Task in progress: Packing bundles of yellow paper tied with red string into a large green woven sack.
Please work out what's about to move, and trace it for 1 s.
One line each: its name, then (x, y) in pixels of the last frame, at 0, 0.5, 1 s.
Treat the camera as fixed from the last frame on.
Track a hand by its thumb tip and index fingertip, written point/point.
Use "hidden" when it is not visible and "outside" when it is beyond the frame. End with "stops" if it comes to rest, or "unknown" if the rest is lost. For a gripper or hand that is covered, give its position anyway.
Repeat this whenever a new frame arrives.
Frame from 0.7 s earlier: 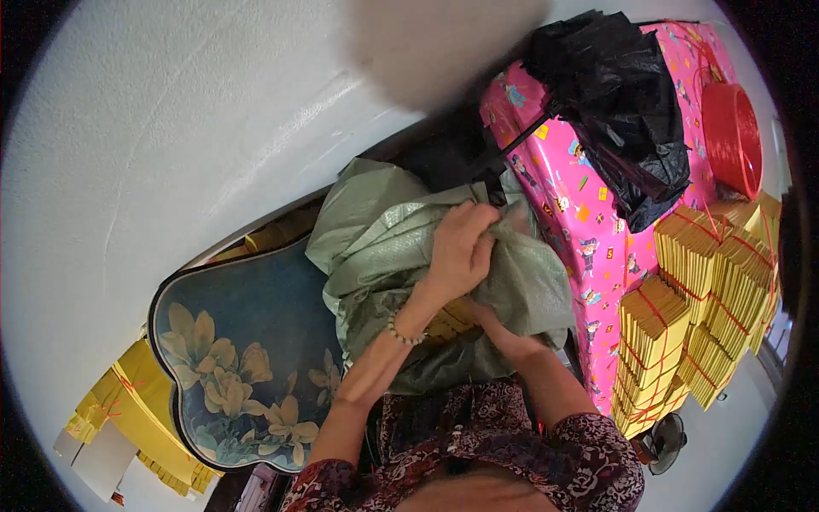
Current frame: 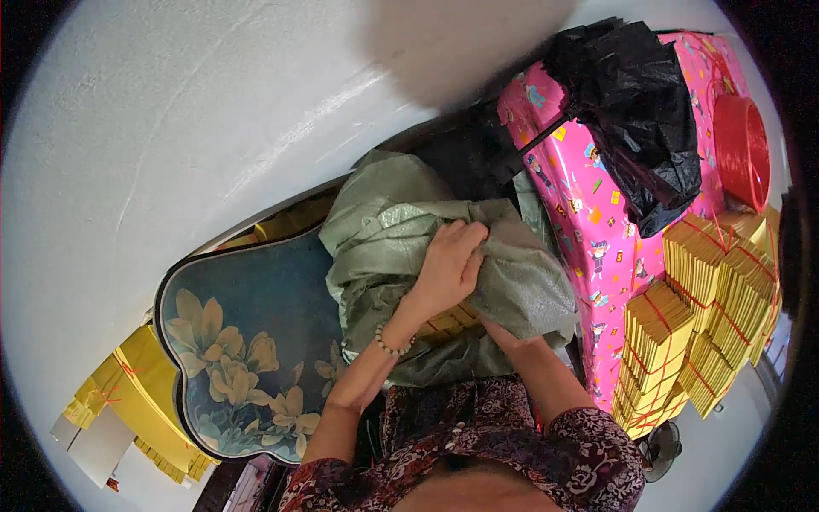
large green woven sack: (438, 269) (450, 267) (452, 258)
left hand: (477, 255)/(482, 238) (417, 172)/(424, 159) (398, 139)/(410, 147)
right hand: (523, 273)/(507, 254) (511, 256)/(495, 239) (489, 268)/(483, 248)

